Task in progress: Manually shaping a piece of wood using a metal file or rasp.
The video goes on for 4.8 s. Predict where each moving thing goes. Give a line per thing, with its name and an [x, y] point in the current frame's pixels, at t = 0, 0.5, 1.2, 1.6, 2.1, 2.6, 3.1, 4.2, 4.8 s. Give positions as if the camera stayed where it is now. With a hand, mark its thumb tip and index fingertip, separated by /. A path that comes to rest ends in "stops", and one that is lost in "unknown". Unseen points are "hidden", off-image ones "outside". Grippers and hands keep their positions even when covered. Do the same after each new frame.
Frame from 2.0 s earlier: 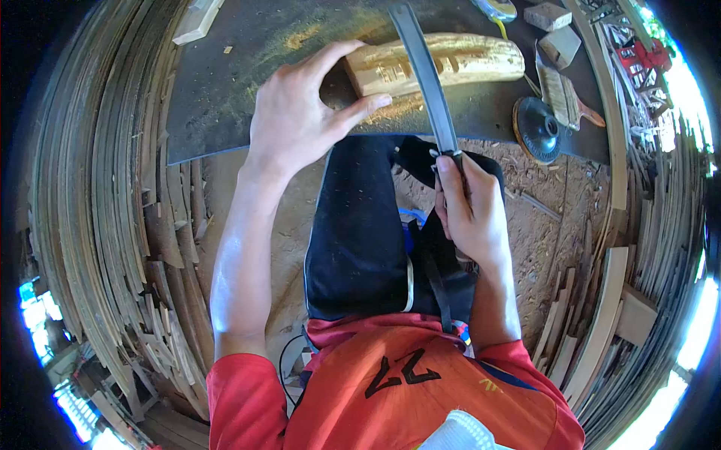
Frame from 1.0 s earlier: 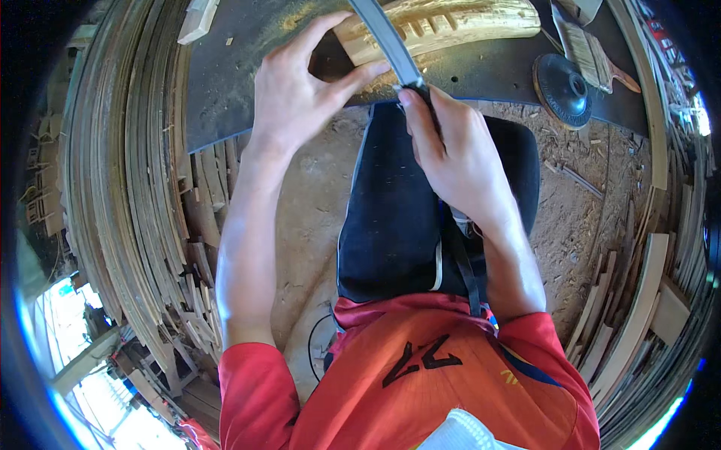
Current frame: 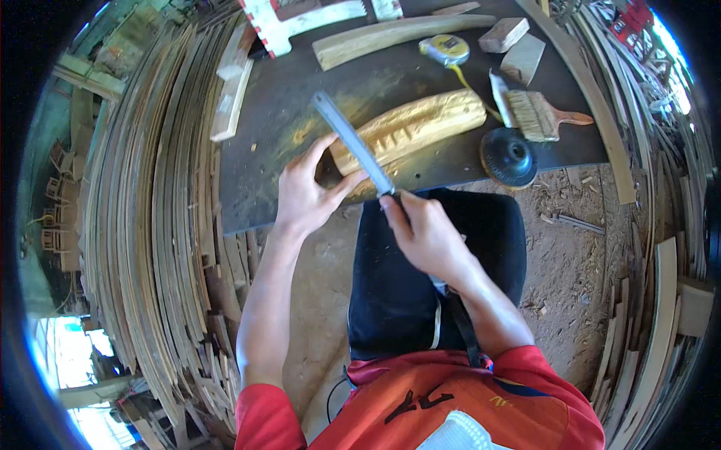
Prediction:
long metal file with black handle: [363, 155] [380, 176] [364, 161] [371, 163] [387, 160] [392, 168] [372, 136] [403, 156] [389, 148]
right hand: [390, 207]/[400, 216] [399, 216]/[412, 227] [389, 214]/[401, 227] [394, 216]/[407, 228] [396, 214]/[404, 230] [399, 213]/[405, 231] [393, 191]/[404, 213] [408, 198]/[417, 209] [398, 189]/[409, 201]

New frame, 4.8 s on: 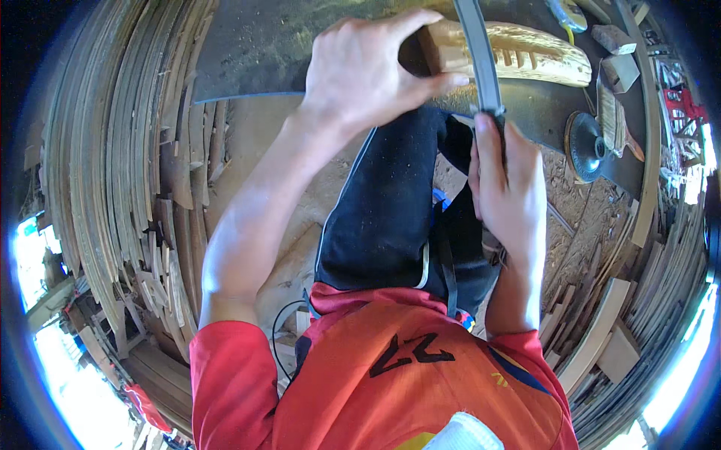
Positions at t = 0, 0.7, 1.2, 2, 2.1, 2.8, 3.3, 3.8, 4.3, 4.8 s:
long metal file with black handle: [483, 61] [479, 73] [467, 45] [466, 46] [482, 70] [474, 72] [473, 61] [490, 128] [481, 53] [482, 62]
curved notched piece of wood: [510, 53] [508, 48] [503, 45] [495, 44] [506, 46] [494, 47] [474, 50] [503, 53] [514, 42] [512, 47]
left hand: [447, 76]/[431, 15] [437, 70]/[417, 11] [448, 75]/[416, 9] [438, 69]/[408, 7] [448, 75]/[413, 10] [440, 71]/[418, 13] [427, 65]/[410, 10] [440, 69]/[418, 11] [457, 74]/[426, 10] [451, 73]/[425, 16]
right hand: [476, 113]/[475, 132] [471, 123]/[473, 143] [463, 95]/[464, 115] [464, 101]/[459, 107] [479, 126]/[472, 132] [468, 118]/[463, 129] [466, 108]/[459, 118] [492, 185]/[485, 198] [486, 137]/[499, 144] [485, 143]/[499, 150]

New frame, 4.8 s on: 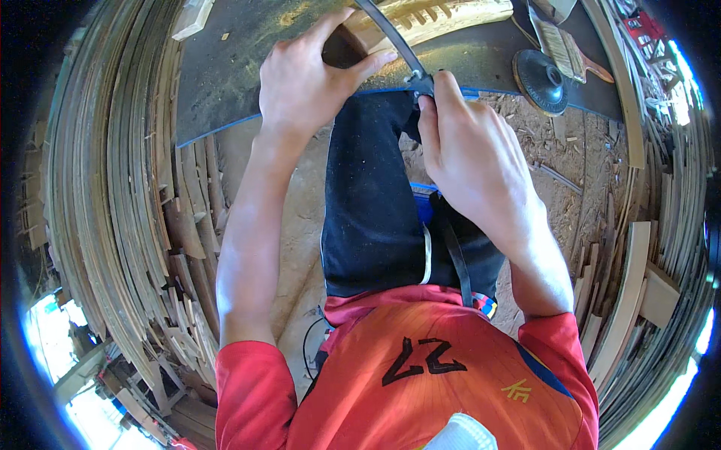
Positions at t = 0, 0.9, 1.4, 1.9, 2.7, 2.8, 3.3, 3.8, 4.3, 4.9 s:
long metal file with black handle: [394, 36] [399, 55] [415, 63] [380, 33] [377, 27] [398, 64] [416, 43] [407, 48] [377, 32] [397, 39]
right hand: [425, 107]/[442, 109] [418, 112]/[437, 116] [424, 117]/[440, 119] [405, 98]/[422, 100] [401, 94]/[418, 92] [423, 131]/[438, 128] [449, 115]/[465, 120] [435, 113]/[453, 119] [411, 99]/[428, 102] [422, 102]/[441, 100]

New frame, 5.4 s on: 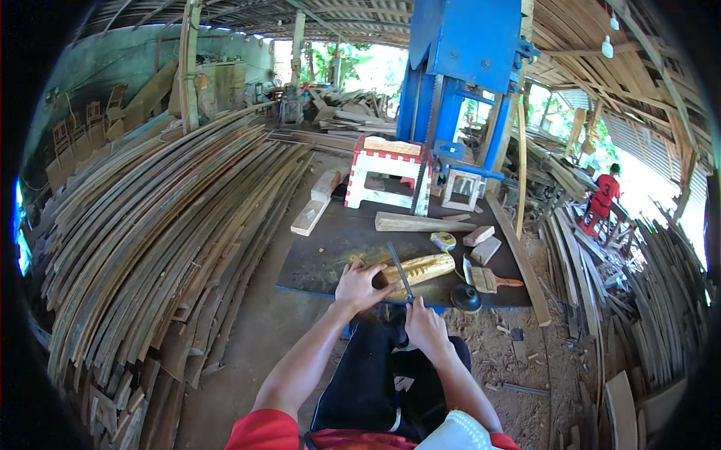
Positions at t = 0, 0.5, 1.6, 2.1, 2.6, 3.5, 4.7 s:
long metal file with black handle: [402, 276] [403, 276] [400, 282] [401, 299] [415, 295] [395, 281] [403, 295]
left hand: [397, 290]/[381, 265] [399, 288]/[384, 267] [388, 291]/[386, 267] [383, 290]/[384, 265] stops
right hand: [407, 306]/[416, 308] [408, 306]/[418, 308] [405, 312]/[413, 317] [407, 322]/[414, 321] [413, 323]/[414, 330] [395, 307]/[396, 312] [402, 310]/[400, 325]

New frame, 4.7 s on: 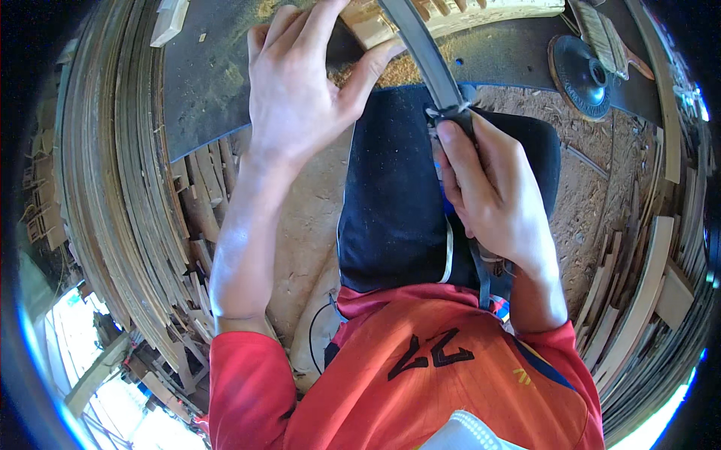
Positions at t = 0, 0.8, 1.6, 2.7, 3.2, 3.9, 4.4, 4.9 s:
long metal file with black handle: [428, 56] [409, 11] [403, 7] [397, 14] [408, 41] [418, 40] [414, 9] outside
curved notched piece of wood: [448, 10] outside [445, 0] [422, 7] outside [437, 2] outside outside
left hand: [366, 49]/outside [384, 47]/outside [388, 48]/outside [363, 38]/outside [373, 42]/outside [375, 35]/outside [386, 32]/outside [381, 35]/outside
right hand: [433, 110]/[433, 141] [424, 82]/[429, 104] [425, 83]/[442, 99] [411, 69]/[424, 80] [424, 105]/[436, 121] [431, 108]/[443, 130] [440, 86]/[455, 106] [417, 71]/[439, 89]

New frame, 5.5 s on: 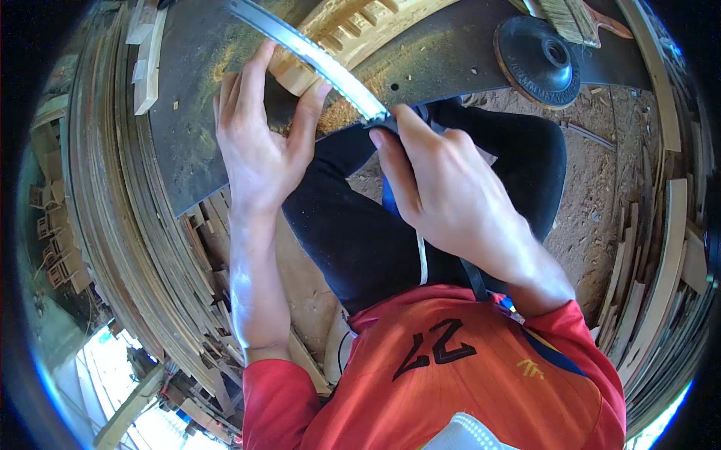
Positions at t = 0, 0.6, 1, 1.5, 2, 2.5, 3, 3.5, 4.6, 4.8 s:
long metal file with black handle: [332, 70] [315, 66] [351, 74] [423, 99] [380, 82] [325, 34] [321, 39] [339, 37] [351, 62] [357, 104]
curved notched piece of wood: [360, 22] [341, 10] outside [361, 4] outside outside [366, 3] [392, 9] [377, 1] [369, 3]
left hand: [314, 87]/[271, 41] [317, 82]/[265, 40] [323, 77]/[270, 34] [330, 84]/[313, 68] [330, 68]/[281, 12] [331, 73]/[279, 27] [329, 81]/[275, 31] [348, 81]/[296, 25] [325, 79]/[277, 37] [327, 74]/[278, 32]
right hand: [364, 135]/[384, 132] [376, 133]/[401, 131] [427, 151]/[423, 101] [478, 199]/[480, 161] [445, 183]/[465, 159] [385, 115]/[410, 109] [377, 117]/[407, 118] [391, 112]/[416, 121] [395, 146]/[420, 143] [411, 170]/[439, 167]

